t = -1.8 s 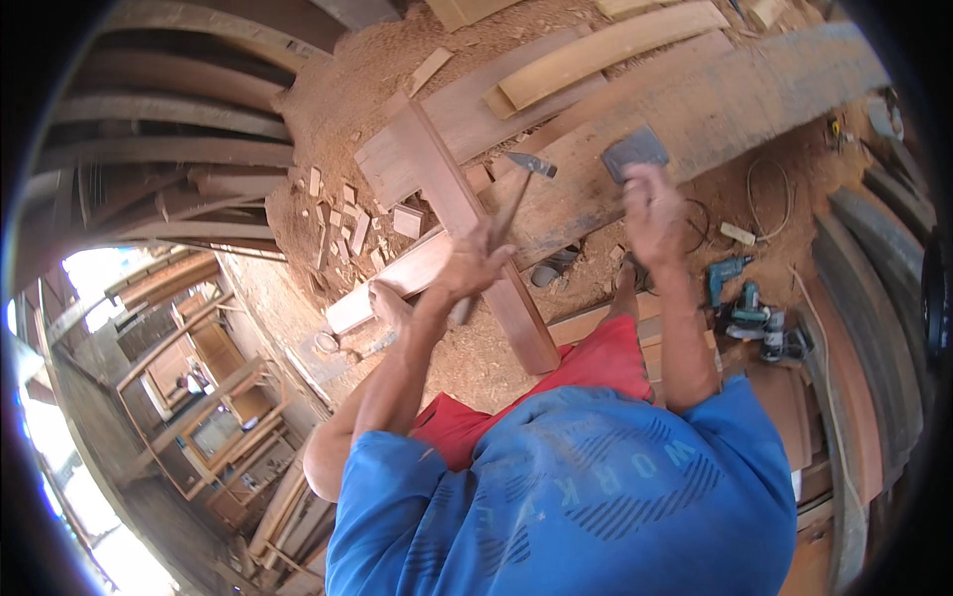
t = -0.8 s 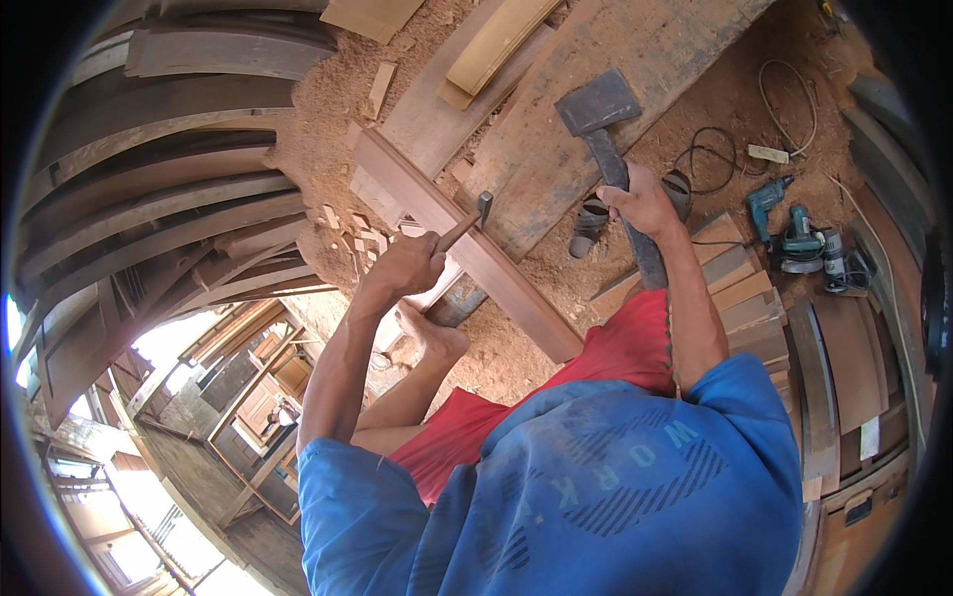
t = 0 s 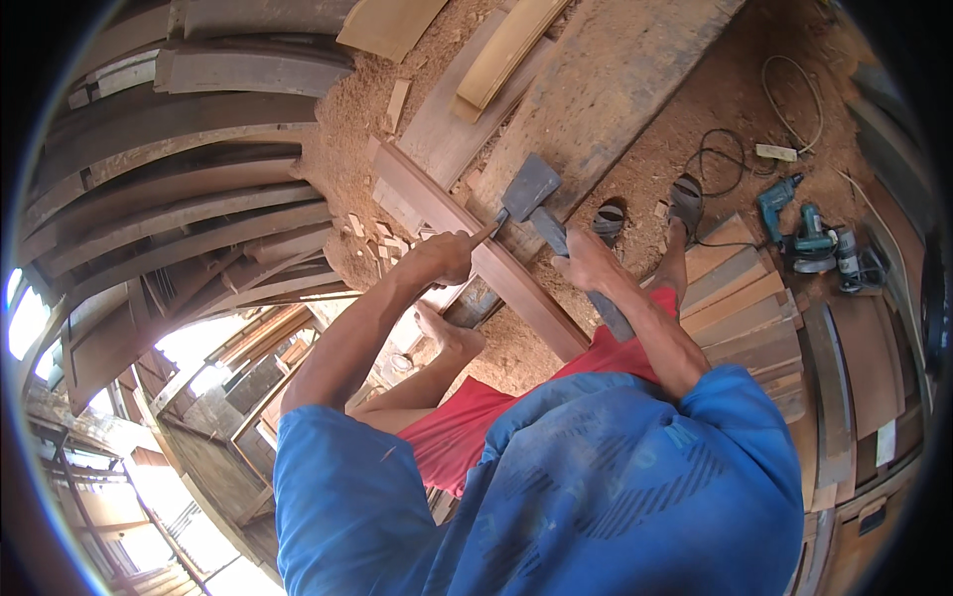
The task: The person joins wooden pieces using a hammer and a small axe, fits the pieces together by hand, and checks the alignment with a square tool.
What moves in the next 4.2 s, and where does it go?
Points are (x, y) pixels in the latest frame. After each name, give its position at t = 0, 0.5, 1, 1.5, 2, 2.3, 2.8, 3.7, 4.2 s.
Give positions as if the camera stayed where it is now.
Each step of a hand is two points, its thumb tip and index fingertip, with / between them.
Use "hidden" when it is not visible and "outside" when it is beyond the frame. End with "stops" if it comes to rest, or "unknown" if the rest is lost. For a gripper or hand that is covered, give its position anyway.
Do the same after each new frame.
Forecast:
small wooden-handled hammer: (478, 237) (478, 235) (480, 238) (483, 241) (472, 247) (467, 251) (457, 255) (664, 7) (623, 14)
small dark axe: (552, 232) (703, 103) (626, 145) (553, 236) (599, 162) stops
left hand: (463, 257)/(455, 251) (463, 261)/(458, 256) (459, 263)/(459, 251) (451, 256)/(473, 236) (472, 266)/(474, 251) (476, 273)/(469, 264) (445, 243)/(423, 227) (496, 241)/(478, 222) (491, 239)/(472, 224)
right hand: (560, 258)/(572, 241) (653, 118)/(660, 130) (614, 179)/(625, 179) (559, 258)/(571, 249) (596, 191)/(618, 176) (591, 226)/(605, 213) (515, 228)/(504, 201) (678, 24)/(705, 24) (613, 169)/(624, 177)

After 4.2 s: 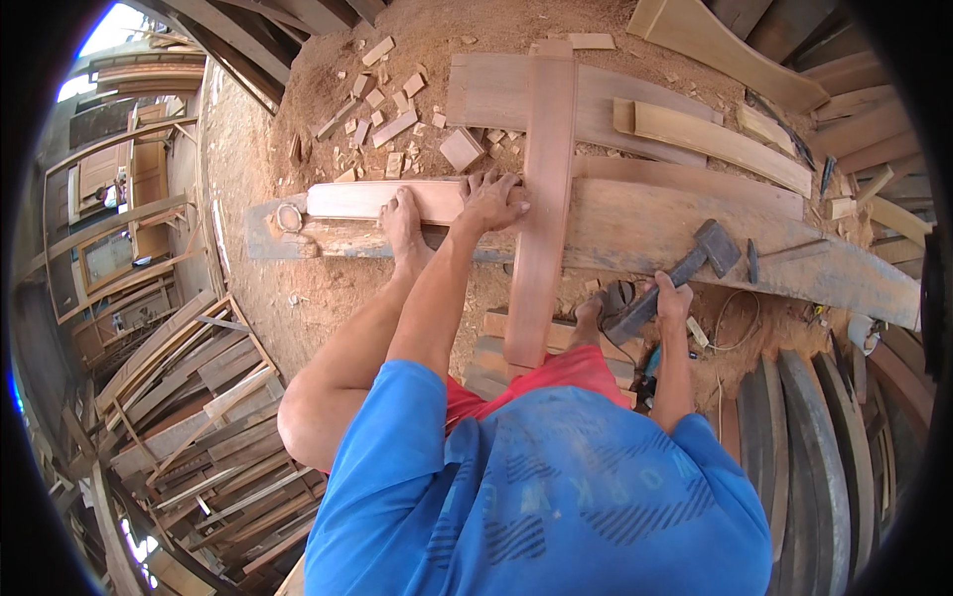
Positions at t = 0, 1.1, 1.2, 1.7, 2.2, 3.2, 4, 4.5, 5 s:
T-shaped joined wooden frame piece: (527, 204) (527, 204) (527, 204) (527, 204) (525, 202) (517, 213) (463, 257) (536, 430) (456, 470)
small dark axe: (683, 271) (567, 227) (568, 222) (583, 213) (676, 251) (681, 277) stops
left hand: (526, 210)/(515, 178) (522, 232)/(499, 170) (524, 230)/(500, 165) (523, 233)/(502, 171) (521, 192)/(507, 173) (529, 234)/(517, 216) (378, 227)/(409, 196) (279, 286)/(297, 211) (269, 443)/(220, 398)
right hand: (659, 268)/(656, 277) (582, 250)/(592, 235) (584, 242)/(593, 229) (589, 235)/(599, 226) (674, 274)/(690, 265) (535, 139)/(551, 132) (389, 222)/(433, 154) (797, 384)/(824, 230) (736, 329)/(712, 294)

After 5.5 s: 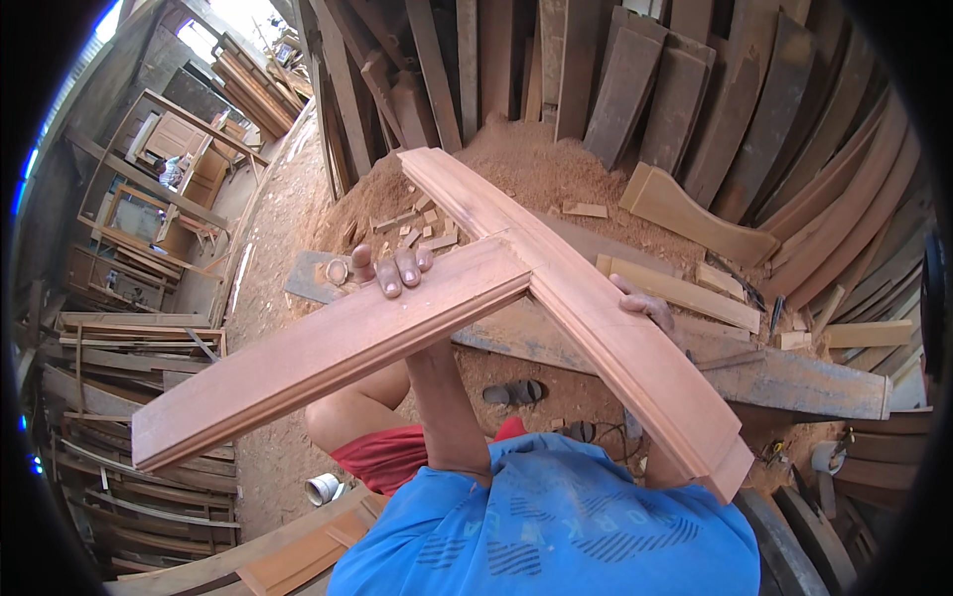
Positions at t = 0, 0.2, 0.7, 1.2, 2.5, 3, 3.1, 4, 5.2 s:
T-shaped joined wooden frame piece: (514, 256) (523, 268) (529, 302) (516, 319) (504, 353) (507, 347) (506, 345) (488, 342) hidden
small dark axe: (631, 422) (631, 422) (631, 422) (631, 422) (631, 422) (631, 422) (631, 422) (644, 369) (749, 383)
left hand: (351, 308)/(365, 251) (355, 308)/(380, 239) (378, 283)/(405, 245) (381, 267)/(395, 244) (460, 314)/(461, 329) (508, 358)/(489, 341) (504, 357)/(487, 338) (473, 343)/(462, 336) (711, 347)/(704, 341)
right hand: (626, 335)/(622, 304) (631, 289)/(618, 279) (617, 347)/(625, 309) (597, 340)/(598, 328) (555, 329)/(563, 346) (556, 342)/(569, 358) (561, 347)/(574, 357) (640, 406)/(648, 406) (690, 469)/(685, 474)

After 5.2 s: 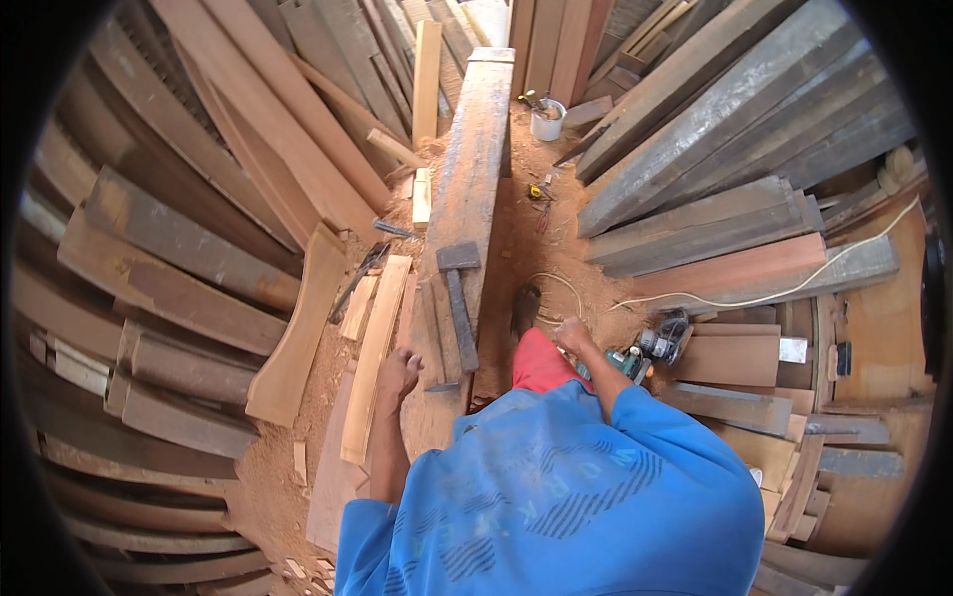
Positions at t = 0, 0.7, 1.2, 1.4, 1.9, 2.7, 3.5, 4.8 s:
metal try square: (548, 182) (548, 182) (548, 182) (544, 191) (544, 195) (547, 166) (316, 401) (407, 556)
left hand: (419, 357)/(414, 362) (478, 173)/(460, 155) (486, 154)/(464, 146) (485, 157)/(460, 147) (487, 157)/(463, 148) (499, 228)/(493, 226) (433, 478)/(417, 503) (463, 530)/(442, 551)
right hand: (556, 337)/(562, 339) (567, 226)/(568, 232) (553, 209)/(556, 208) (549, 210)/(553, 208) (541, 234)/(546, 236) (543, 197)/(540, 200) (365, 394)/(359, 399) (414, 533)/(414, 530)

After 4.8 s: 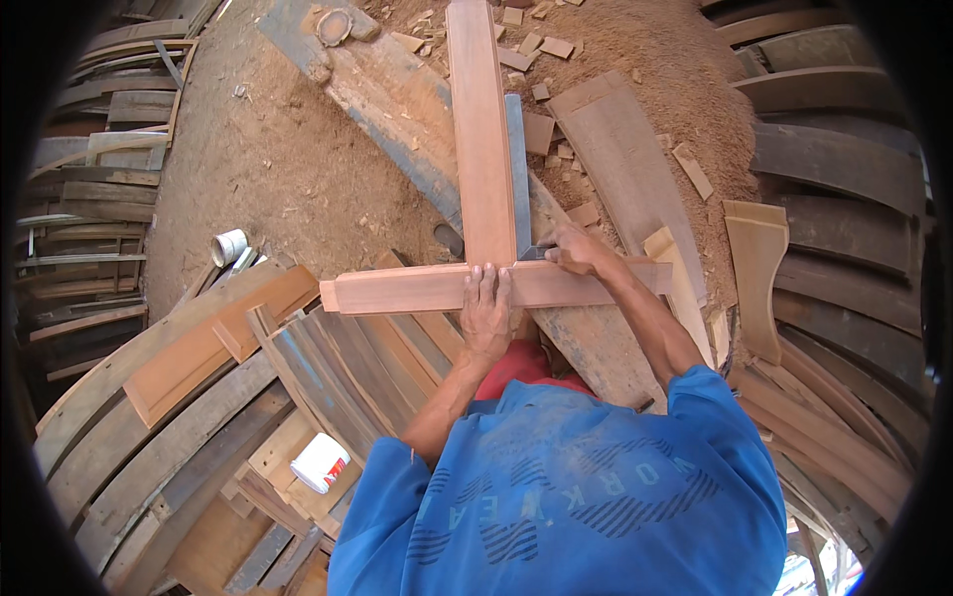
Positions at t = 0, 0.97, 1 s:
metal try square: (521, 209) (444, 223) (436, 228)
left hand: (508, 309)/(504, 271) (437, 253)/(434, 209) (434, 245)/(431, 215)
right hand: (549, 258)/(543, 243) (481, 245)/(469, 226) (497, 243)/(486, 220)

